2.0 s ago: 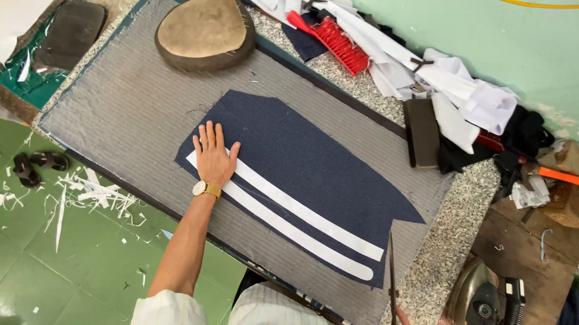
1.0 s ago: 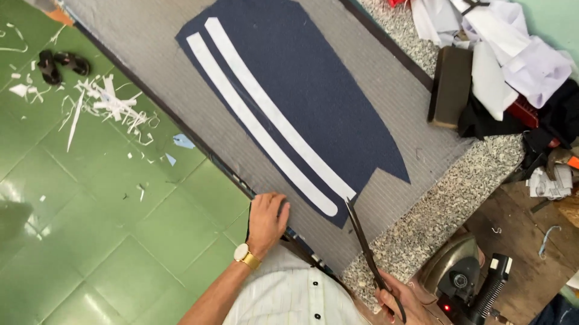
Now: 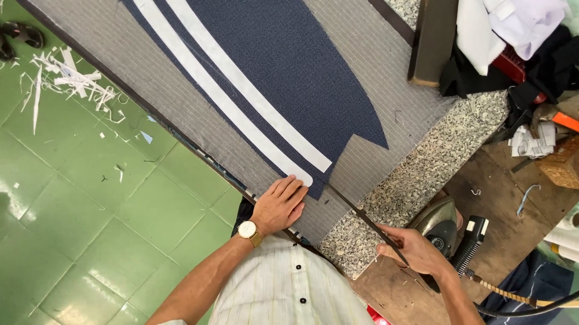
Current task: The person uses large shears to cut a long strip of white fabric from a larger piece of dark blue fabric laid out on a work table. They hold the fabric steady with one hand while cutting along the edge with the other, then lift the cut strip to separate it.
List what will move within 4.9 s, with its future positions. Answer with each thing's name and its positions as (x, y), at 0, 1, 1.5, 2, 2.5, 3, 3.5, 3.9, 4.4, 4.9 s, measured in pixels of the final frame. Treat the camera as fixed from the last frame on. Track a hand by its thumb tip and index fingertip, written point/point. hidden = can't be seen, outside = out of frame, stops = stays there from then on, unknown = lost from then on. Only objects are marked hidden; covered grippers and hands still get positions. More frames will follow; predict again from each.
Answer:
large black tailor's shears: (369, 221) (367, 216) (361, 212) (354, 206) (345, 198) (337, 193) (327, 186) (320, 179) (317, 176) (308, 167)
left hand: (305, 204)/(307, 188) (305, 203)/(307, 188) (305, 204)/(307, 187) (305, 204)/(307, 187) (304, 203)/(306, 188) (304, 203)/(306, 187) (303, 203)/(305, 187) (261, 165)/(261, 149) (237, 140)/(236, 122) (235, 138)/(235, 120)
right hand: (376, 248)/(373, 224) (375, 240)/(372, 218) (368, 233)/(370, 216) (360, 230)/(362, 209) (351, 224)/(355, 207) (344, 219)/(342, 206) (334, 210)/(332, 200) (327, 203)/(329, 197) (322, 198)/(322, 192) (309, 188)/(311, 183)

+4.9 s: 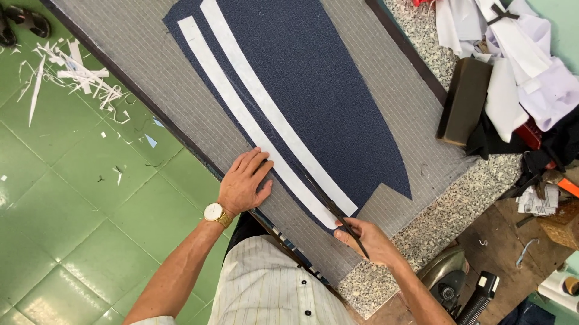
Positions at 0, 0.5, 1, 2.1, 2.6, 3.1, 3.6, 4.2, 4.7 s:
large black tailor's shears: (336, 210) (328, 203) (321, 195) (303, 174) (298, 167) (288, 153) (278, 141) (269, 130) (263, 124)
left hand: (272, 180)/(273, 162) (271, 180)/(272, 162) (270, 179)/(272, 162) (243, 136)/(242, 120) (234, 127)/(232, 111) stops
right hand: (338, 234)/(335, 224) (334, 230)/(331, 222) (325, 220)/(322, 212) (302, 198)/(308, 197) (298, 191)/(301, 191) (284, 174)/(291, 174) (274, 163)/(283, 166) (264, 151)/(273, 156) (259, 144)/(266, 151)

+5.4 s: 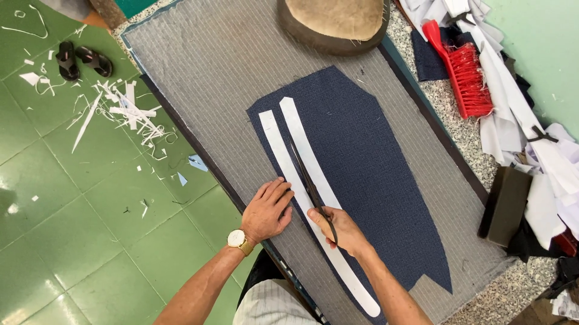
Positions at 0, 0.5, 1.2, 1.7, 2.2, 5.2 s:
large black tailor's shears: (313, 191) (303, 173) (298, 160) (292, 146) (428, 300) hidden
narrow white and navy fabric strip: (308, 214) (308, 214) (308, 214) (308, 214) (308, 214) (272, 136)
left hand: (292, 207)/(293, 192) (292, 207)/(293, 192) (291, 206)/(293, 192) (292, 206)/(293, 192) (331, 262)/(338, 236) (311, 216)/(305, 203)
right hand: (308, 211)/(311, 220) (299, 194)/(301, 203) (291, 176)/(294, 188) (287, 160)/(295, 180) outside/(412, 306) unknown

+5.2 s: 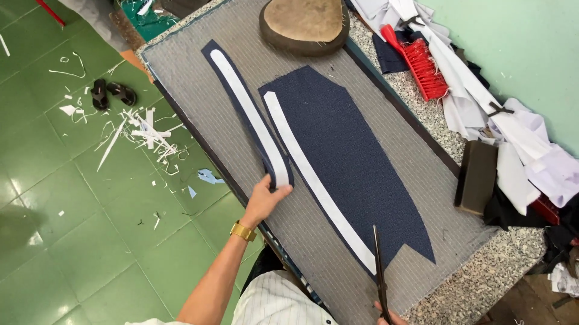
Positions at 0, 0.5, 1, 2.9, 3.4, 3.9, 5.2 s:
large black tailor's shears: hidden hidden (374, 292) (351, 260) hidden hidden (362, 310)
narrow white and navy fabric strip: (252, 116) (256, 150) (256, 137) (278, 169) (278, 168) (268, 163) (265, 161)
left hand: (289, 184)/(285, 176) (285, 199)/(289, 205) (273, 189)/(270, 201) (275, 161)/(268, 133) (281, 169)/(282, 144) (279, 174)/(281, 149) (307, 259)/(312, 239)

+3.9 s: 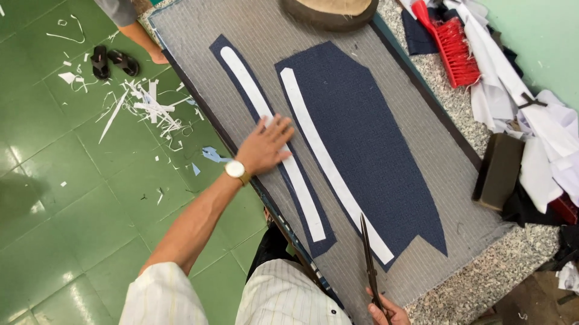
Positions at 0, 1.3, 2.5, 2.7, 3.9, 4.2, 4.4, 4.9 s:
large black tailor's shears: hidden (369, 296) (354, 278) (355, 278) (363, 287) (362, 287) stops
narrow white and navy fabric strip: (282, 144) (285, 168) (274, 146) (273, 148) (282, 176) stops
left hand: (294, 156)/(297, 130) (318, 244)/(322, 224) (312, 245)/(314, 229) (311, 244)/(315, 228) (311, 241)/(324, 221) stops

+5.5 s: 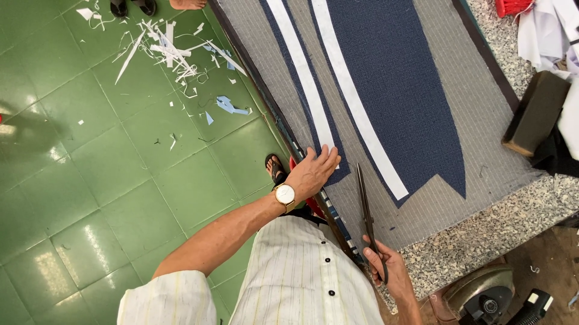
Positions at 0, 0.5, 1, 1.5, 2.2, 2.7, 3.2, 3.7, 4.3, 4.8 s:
large black tailor's shears: (368, 223) (367, 223) (373, 230) (363, 228) (354, 217) (353, 216) (354, 215) (355, 214) (351, 205) (352, 198)
left hand: (324, 176)/(340, 155) (324, 177)/(340, 156) (320, 179)/(330, 162) stops
right hand: (367, 251)/(364, 238) (365, 253)/(362, 238) (374, 257)/(367, 247) (367, 257)/(362, 244) (354, 244)/(353, 233) (353, 242)/(351, 232) (352, 242)/(351, 232) (352, 239)/(350, 233) (349, 230)/(348, 223) (347, 218)/(346, 216)

